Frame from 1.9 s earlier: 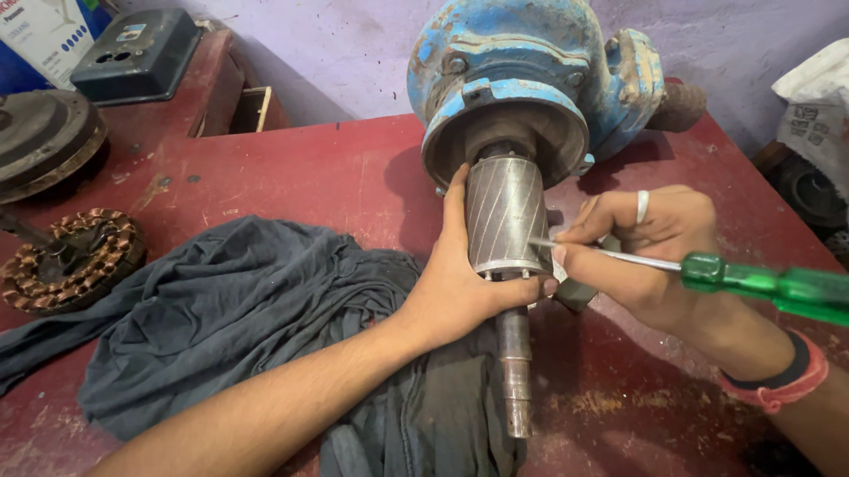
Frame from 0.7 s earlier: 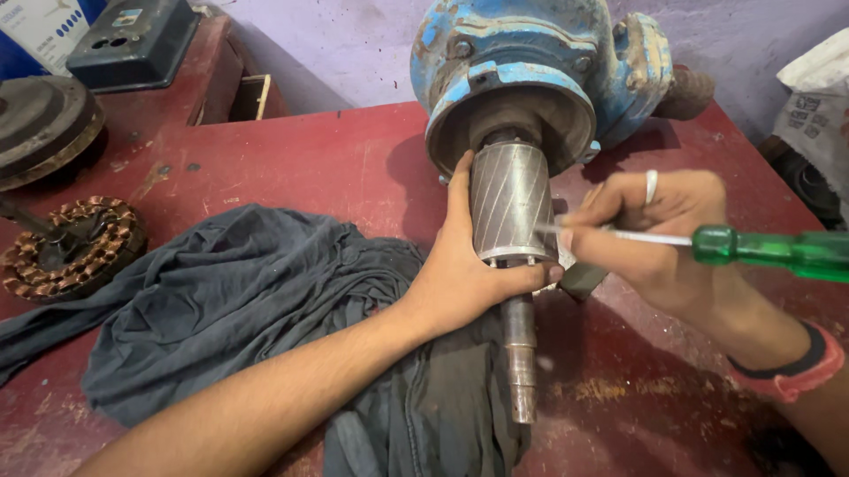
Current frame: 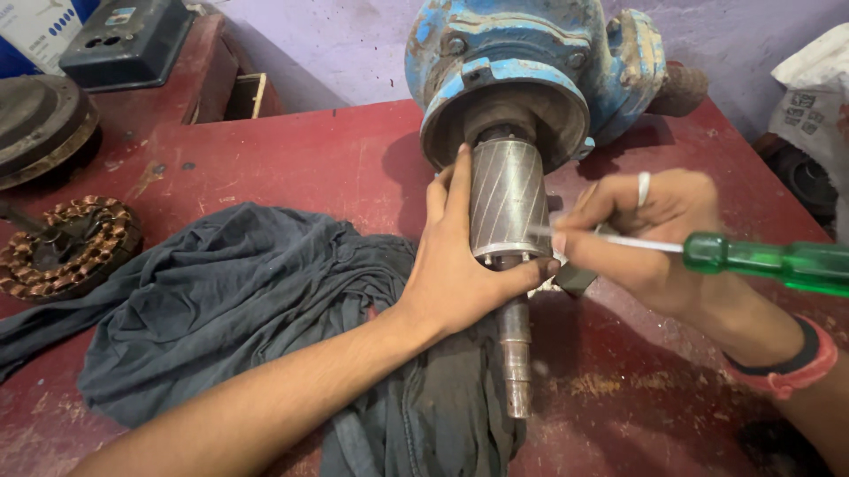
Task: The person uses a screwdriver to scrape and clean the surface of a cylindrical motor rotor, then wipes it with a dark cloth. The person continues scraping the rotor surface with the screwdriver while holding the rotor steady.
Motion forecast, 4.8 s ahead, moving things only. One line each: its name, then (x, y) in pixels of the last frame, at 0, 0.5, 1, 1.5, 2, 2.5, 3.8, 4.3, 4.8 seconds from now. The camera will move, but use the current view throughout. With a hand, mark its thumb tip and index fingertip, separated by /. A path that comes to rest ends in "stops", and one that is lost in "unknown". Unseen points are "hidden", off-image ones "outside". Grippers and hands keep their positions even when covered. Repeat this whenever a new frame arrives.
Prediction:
left hand: (544, 270)/(453, 142) (537, 276)/(472, 132) (540, 278)/(474, 129) (541, 276)/(471, 129) (537, 277)/(472, 130) (540, 277)/(471, 132) (537, 271)/(453, 142) stops
right hand: (565, 236)/(564, 231) (560, 224)/(558, 220) (550, 241)/(552, 236) (554, 235)/(557, 232) (560, 218)/(565, 220) (556, 228)/(558, 227) (550, 234)/(556, 235) (556, 231)/(561, 233) (545, 236)/(549, 226)

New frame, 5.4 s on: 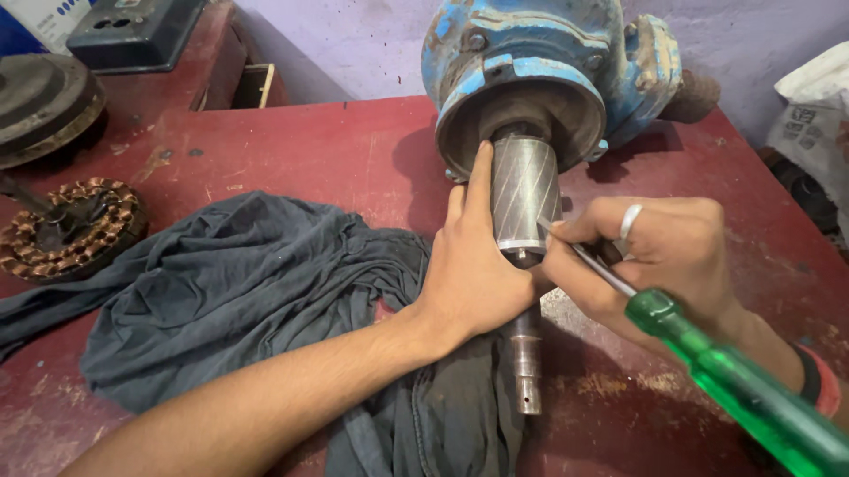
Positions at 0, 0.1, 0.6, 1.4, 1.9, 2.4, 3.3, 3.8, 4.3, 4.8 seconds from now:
green-handled screwdriver: (663, 321) (671, 292) (749, 199) (693, 197) (716, 231) stops
dark sandpaper strip: (591, 275) (591, 275) (591, 275) (591, 275) (591, 275) (645, 190) (572, 158) (580, 206) (542, 189) (555, 201)
cylindrical metal motor rotor with shaft: (524, 201) (525, 197) (531, 198) (534, 201) (534, 202) (537, 204) (537, 204) (537, 204) (537, 204) (536, 219)
left hand: (557, 259)/(473, 134) (558, 263)/(474, 134) (560, 265)/(476, 131) (562, 272)/(479, 135) (553, 267)/(484, 130) (503, 213)/(481, 162) (533, 231)/(519, 155) (522, 241)/(526, 187) (513, 185)/(479, 169) (521, 177)/(544, 193)
right hand: (546, 230)/(562, 222) (556, 221)/(568, 214) (620, 162)/(619, 174) (675, 217)/(709, 212) (615, 235)/(615, 200) (632, 203)/(628, 195) (564, 282)/(549, 178) (560, 251)/(540, 196) (551, 193)/(574, 210) (556, 176)/(587, 217)

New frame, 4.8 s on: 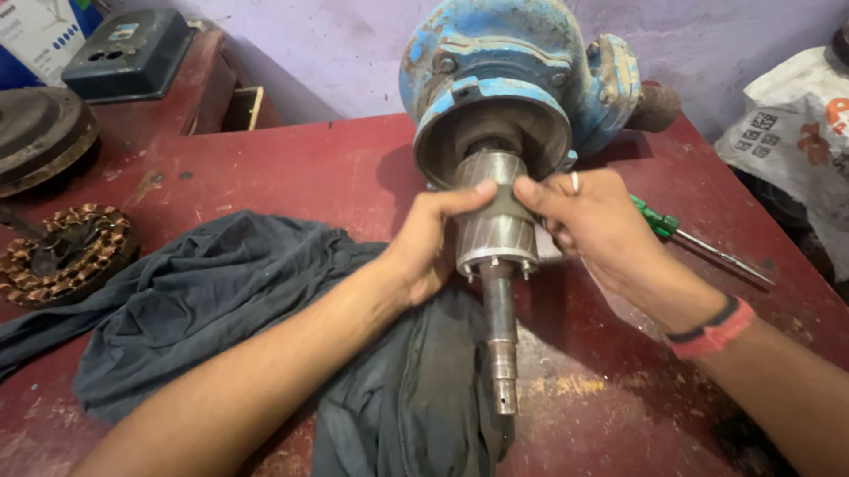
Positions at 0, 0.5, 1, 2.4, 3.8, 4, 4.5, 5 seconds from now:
dark sandpaper strip: (501, 201) (510, 205) (511, 192) (502, 212) (502, 226) (509, 193) (518, 202) (548, 196)
left hand: (490, 183)/(515, 197) (499, 195)/(524, 216) (497, 185)/(520, 213) (496, 194)/(523, 212) (495, 207)/(512, 231) (497, 200)/(506, 221) (500, 203)/(486, 210) (532, 238)/(539, 184)
right hand: (525, 180)/(556, 218) (522, 196)/(549, 234) (535, 185)/(548, 224) (522, 207)/(545, 252) (516, 216)/(576, 240) (520, 194)/(542, 224) (534, 196)/(582, 226) (563, 188)/(568, 222)

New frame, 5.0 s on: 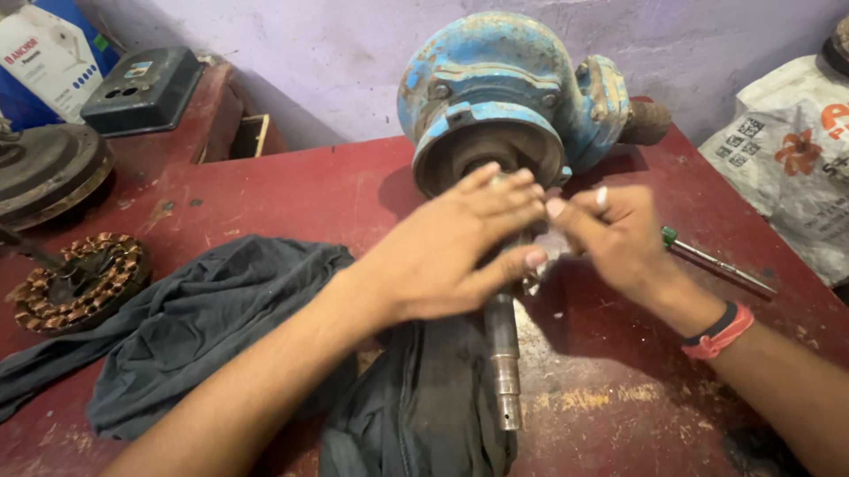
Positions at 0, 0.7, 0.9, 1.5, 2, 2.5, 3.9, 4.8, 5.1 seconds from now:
dark sandpaper strip: (537, 220) (526, 209) (539, 260) (546, 257) (533, 234) (516, 213) (495, 212) (505, 231) (508, 229)
left hand: (526, 258)/(532, 205) (549, 264)/(547, 213) (541, 285)/(540, 245) (529, 259)/(530, 238) (503, 257)/(504, 220) (558, 295)/(498, 191) (562, 328)/(489, 208) (587, 340)/(508, 202) (584, 335)/(517, 205)
right hand: (558, 206)/(565, 239) (571, 189)/(573, 232) (565, 189)/(571, 232) (560, 195)/(559, 232) (569, 190)/(569, 238) (570, 186)/(565, 233) (561, 185)/(556, 233) stops

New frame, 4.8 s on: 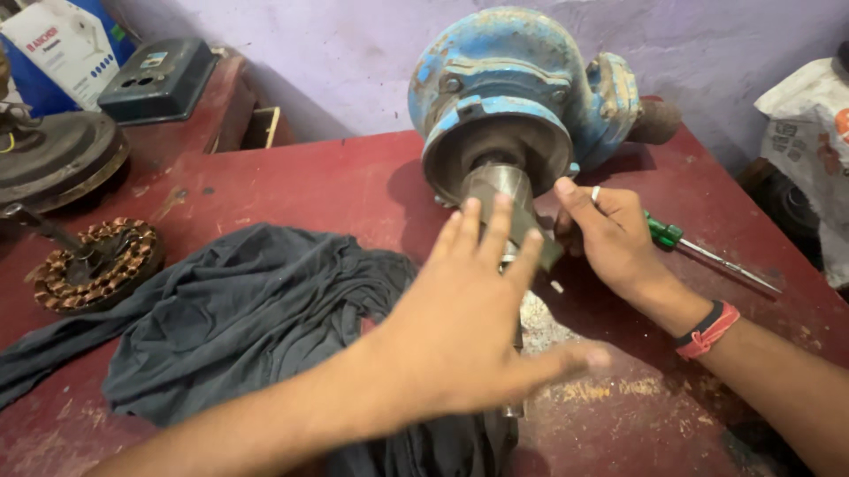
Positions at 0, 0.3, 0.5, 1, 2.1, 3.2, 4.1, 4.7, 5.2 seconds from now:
dark sandpaper strip: (515, 225) (517, 224) (520, 205) (547, 258) (500, 245) (500, 213) (505, 228) (516, 203) (515, 200)
left hand: (593, 334)/(518, 197) (589, 329)/(527, 201) (592, 315)/(531, 190) (572, 333)/(526, 246) (456, 190)/(506, 209) (460, 188)/(509, 200) (464, 183)/(511, 198) (475, 181)/(517, 201) (466, 180)/(515, 198)
right hand: (568, 182)/(564, 228) (567, 183)/(562, 231) (566, 186)/(562, 235) (576, 188)/(569, 202) (481, 323)/(470, 263) (510, 251)/(501, 217) (519, 261)/(509, 234) (517, 270)/(511, 251) (524, 247)/(506, 214)

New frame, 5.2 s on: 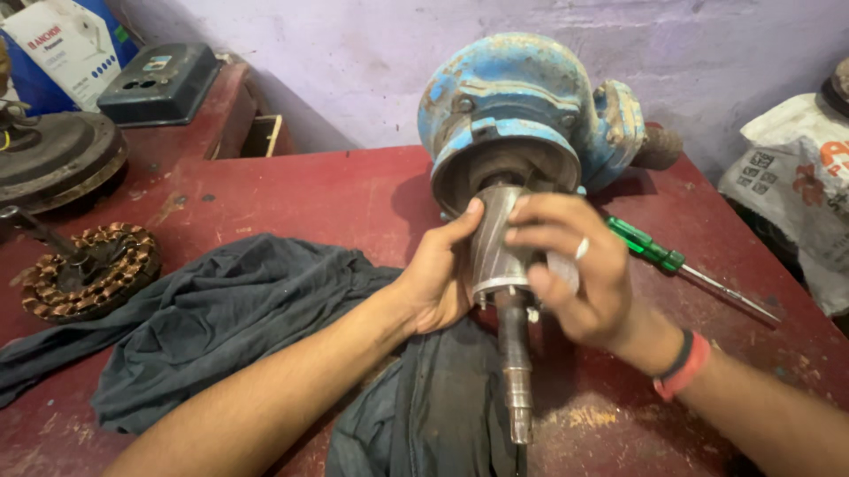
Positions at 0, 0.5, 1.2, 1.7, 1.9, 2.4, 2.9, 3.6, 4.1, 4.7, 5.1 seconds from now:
green-handled screwdriver: (678, 265) (678, 265) (678, 265) (678, 265) (678, 265) (678, 265) (678, 265) (678, 265) (685, 264) (644, 170) (695, 196)
dark sandpaper strip: (523, 219) (525, 209) (525, 215) (522, 213) (518, 209) (533, 218) (548, 205) (572, 283) stops
left hand: (473, 197)/(520, 215) (475, 194)/(523, 213) (471, 192)/(522, 214) (481, 194)/(526, 217) (484, 193)/(528, 216) (490, 197)/(526, 219) (486, 197)/(519, 215) (489, 195)/(522, 211) (487, 198)/(518, 212) (507, 219)/(529, 237) (505, 218)/(531, 227)
right hand: (534, 266)/(515, 232) (522, 269)/(509, 238) (525, 288)/(506, 241) (526, 263)/(512, 239) (523, 275)/(506, 248) (537, 283)/(520, 254) (545, 240)/(531, 219) (636, 174)/(653, 183) (694, 269)/(694, 262) (646, 184)/(623, 210) (608, 217)/(612, 208)

